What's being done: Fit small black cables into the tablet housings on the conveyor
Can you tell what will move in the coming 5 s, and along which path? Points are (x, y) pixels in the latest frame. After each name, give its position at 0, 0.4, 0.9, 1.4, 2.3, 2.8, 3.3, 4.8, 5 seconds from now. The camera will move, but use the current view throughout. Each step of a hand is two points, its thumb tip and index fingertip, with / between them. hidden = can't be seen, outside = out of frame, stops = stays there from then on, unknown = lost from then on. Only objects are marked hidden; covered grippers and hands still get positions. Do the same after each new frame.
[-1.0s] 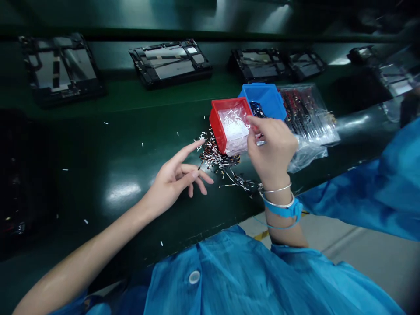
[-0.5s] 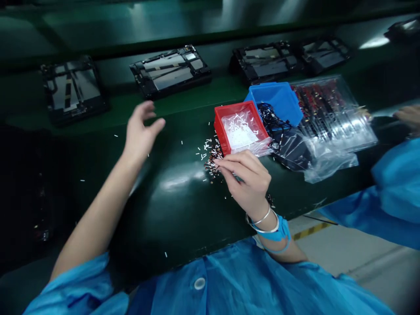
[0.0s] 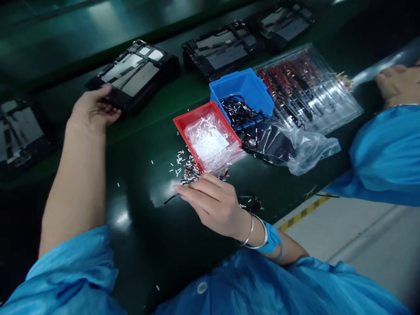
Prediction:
black tablet housing with silver panels: (133, 74) (119, 99) (143, 230) (147, 220) (147, 220) (147, 220) (147, 220) hidden hidden
small black cable: (173, 197) (184, 196) (135, 253) (106, 239) (112, 238) (114, 235) (115, 232) hidden hidden
left hand: (111, 85)/(109, 95) (96, 114)/(101, 118) (155, 312)/(171, 297) (102, 279)/(99, 264) (107, 272)/(106, 252) (103, 272)/(103, 257) (106, 264)/(116, 242) unknown
right hand: (188, 193)/(175, 188) (194, 184)/(181, 188) (129, 250)/(140, 239) (106, 240)/(103, 234) (108, 233)/(110, 235) (113, 228)/(114, 228) (114, 224)/(113, 227) (203, 213)/(198, 208) (265, 195)/(262, 195)

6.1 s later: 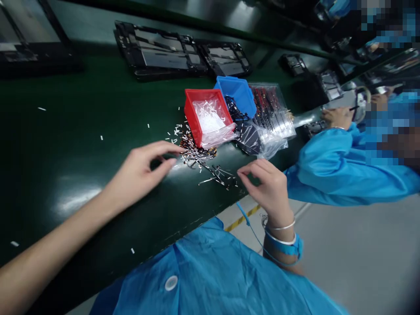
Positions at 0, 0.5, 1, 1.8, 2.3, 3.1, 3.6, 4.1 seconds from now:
black tablet housing with silver panels: (161, 50) (161, 50) (161, 50) (161, 50) (161, 50) (138, 57) (137, 183) (144, 180)
small black cable: (233, 175) (193, 169) (175, 153) (168, 152) (194, 141) (195, 144) (130, 192) (95, 185)
left hand: (180, 159)/(186, 153) (192, 175)/(190, 191) (175, 159)/(181, 151) (172, 155)/(165, 125) (126, 92)/(108, 74) (106, 68)/(103, 68) (141, 264)/(150, 252) (72, 233)/(74, 211)
right hand: (243, 172)/(238, 178) (198, 175)/(192, 176) (218, 130)/(206, 128) (210, 127)/(196, 121) (199, 141)/(190, 138) (201, 141)/(193, 141) (134, 184)/(140, 179) (103, 185)/(99, 180)

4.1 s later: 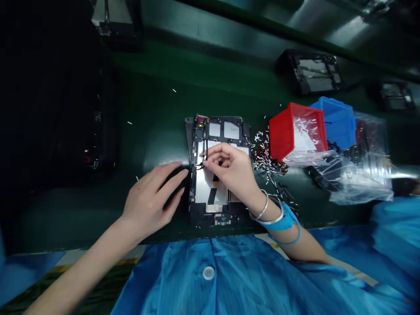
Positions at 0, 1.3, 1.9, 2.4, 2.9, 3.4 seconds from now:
small black cable: (203, 160) (205, 152) (205, 151) (205, 150) (207, 156) (206, 151)
left hand: (179, 190)/(189, 175) (198, 188)/(206, 168) (197, 187)/(206, 169) (198, 185)/(207, 170) (196, 167)/(211, 150) (197, 183)/(206, 162)
right hand: (205, 163)/(205, 157) (207, 151)/(208, 152) (209, 148)/(209, 148) (207, 147)/(208, 148) (244, 153)/(242, 157) (207, 140)/(209, 140)

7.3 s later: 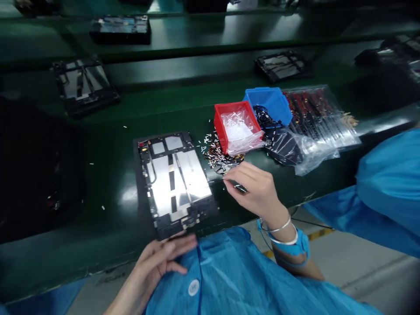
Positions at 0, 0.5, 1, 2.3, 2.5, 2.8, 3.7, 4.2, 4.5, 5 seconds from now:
small black cable: (221, 175) (196, 175) (191, 168) (174, 167) (144, 175) (142, 179) (152, 177) (156, 176) (157, 176) (157, 171)
left hand: (178, 241)/(184, 241) (194, 183)/(196, 193) (188, 173)/(199, 177) (150, 176)/(161, 177) (121, 194)/(127, 183) (133, 204)/(135, 191) (144, 206)/(152, 193) (151, 208)/(155, 188) (150, 206)/(157, 189) (151, 208)/(161, 193)
right hand: (229, 178)/(225, 184) (208, 177)/(201, 181) (196, 163)/(191, 167) (173, 160)/(168, 165) (149, 174)/(146, 168) (142, 183)/(146, 181) (151, 172)/(153, 172) (155, 171)/(156, 171) (158, 170)/(156, 172) (157, 165)/(155, 167)

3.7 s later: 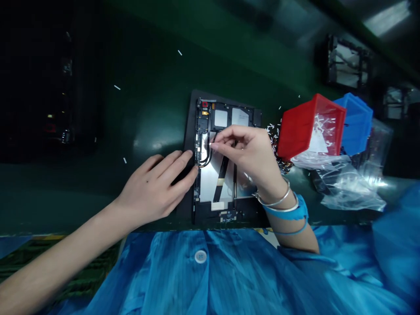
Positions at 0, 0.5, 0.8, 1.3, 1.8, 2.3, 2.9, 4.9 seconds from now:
left hand: (185, 184)/(196, 169) (193, 188)/(205, 166) (194, 187)/(206, 168) (194, 189)/(207, 175) (194, 144)/(213, 137) (194, 145)/(211, 137) (179, 182)/(199, 169) (302, 140)/(289, 134)
right hand: (210, 145)/(213, 147) (211, 144)/(213, 146) (212, 144)/(212, 146) (212, 137)/(212, 139) (213, 164)/(212, 171) (212, 156)/(208, 161) (213, 170)/(204, 168) (330, 219)/(321, 223)

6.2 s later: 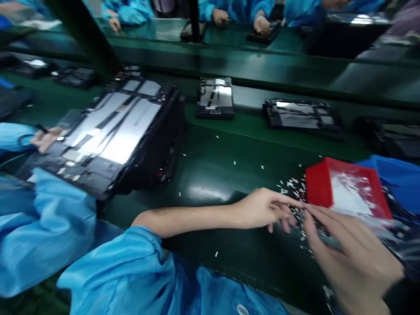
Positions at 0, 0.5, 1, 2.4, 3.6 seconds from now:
small black cable: (304, 207) (301, 213) (300, 210) (312, 209) (325, 205)
left hand: (287, 215)/(309, 209) (291, 215)/(309, 214) (284, 210)/(303, 213) (293, 211)/(297, 210) (272, 156)/(266, 144)

